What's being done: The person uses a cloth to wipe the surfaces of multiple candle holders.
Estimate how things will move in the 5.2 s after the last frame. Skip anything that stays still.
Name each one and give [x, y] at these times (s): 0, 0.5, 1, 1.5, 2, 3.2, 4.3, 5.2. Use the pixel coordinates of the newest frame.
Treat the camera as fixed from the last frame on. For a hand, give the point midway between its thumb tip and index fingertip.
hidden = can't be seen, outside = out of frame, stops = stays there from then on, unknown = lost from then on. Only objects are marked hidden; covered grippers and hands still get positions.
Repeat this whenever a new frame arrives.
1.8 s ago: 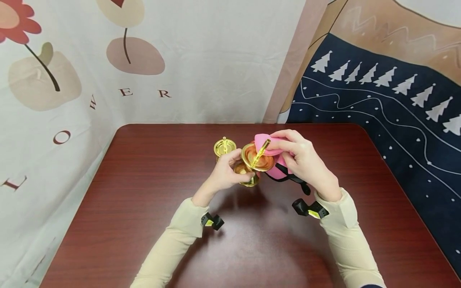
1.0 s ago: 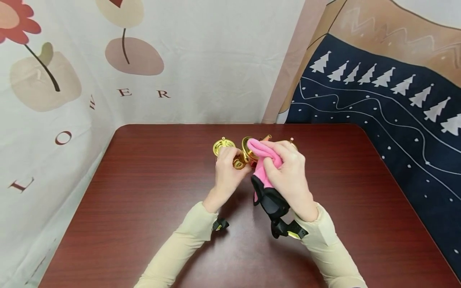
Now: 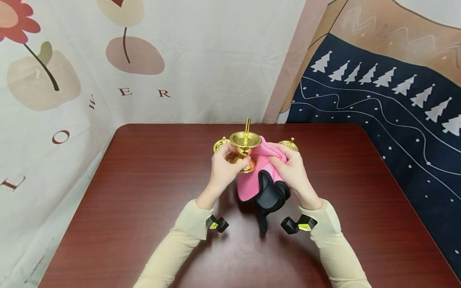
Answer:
gold candle holder: [245, 150] [247, 144] [251, 143] [254, 140] [245, 133] [245, 131] [249, 129] [244, 132]
pink cloth with black trim: [262, 178] [259, 174] [261, 174] [261, 174] [265, 174] [259, 163] [258, 165] [260, 174]
left hand: [238, 155] [241, 155] [244, 157] [242, 155] [233, 148] [234, 147] [236, 147] [231, 147]
right hand: [262, 150] [259, 146] [264, 144] [267, 145] [259, 156] [261, 143] [249, 149] [252, 152]

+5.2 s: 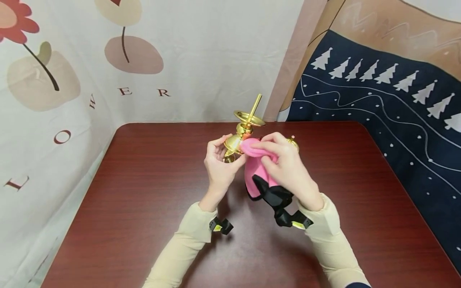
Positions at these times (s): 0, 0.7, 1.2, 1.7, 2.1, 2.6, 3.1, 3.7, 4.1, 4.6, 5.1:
pink cloth with black trim: [259, 173] [259, 157] [258, 159] [267, 170] [263, 162] [272, 172] [266, 170] [257, 163] [257, 162] [254, 148] [258, 164]
right hand: [251, 151] [255, 136] [260, 134] [257, 147] [260, 134] [262, 147] [258, 147] [249, 144] [251, 138] [234, 148] [257, 141]

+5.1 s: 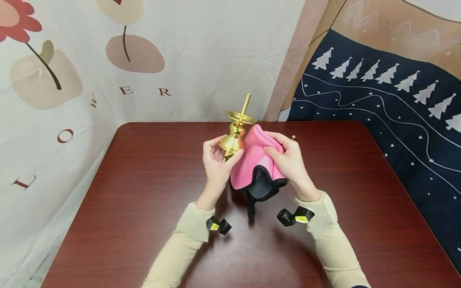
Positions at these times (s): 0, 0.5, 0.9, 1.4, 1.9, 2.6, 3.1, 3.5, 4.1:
gold candle holder: [236, 130] [241, 135] [235, 140] [231, 145] [210, 146] [196, 151] [193, 152] [194, 153] hidden
pink cloth with black trim: [258, 163] [257, 168] [256, 170] [257, 172] [279, 178] [314, 181] [325, 187] [327, 190] hidden
left hand: [226, 145] [232, 146] [229, 147] [227, 148] [206, 149] [191, 156] stops
right hand: [258, 140] [253, 147] [247, 153] [253, 155] [280, 165] [324, 169] [335, 177] [342, 183] unknown

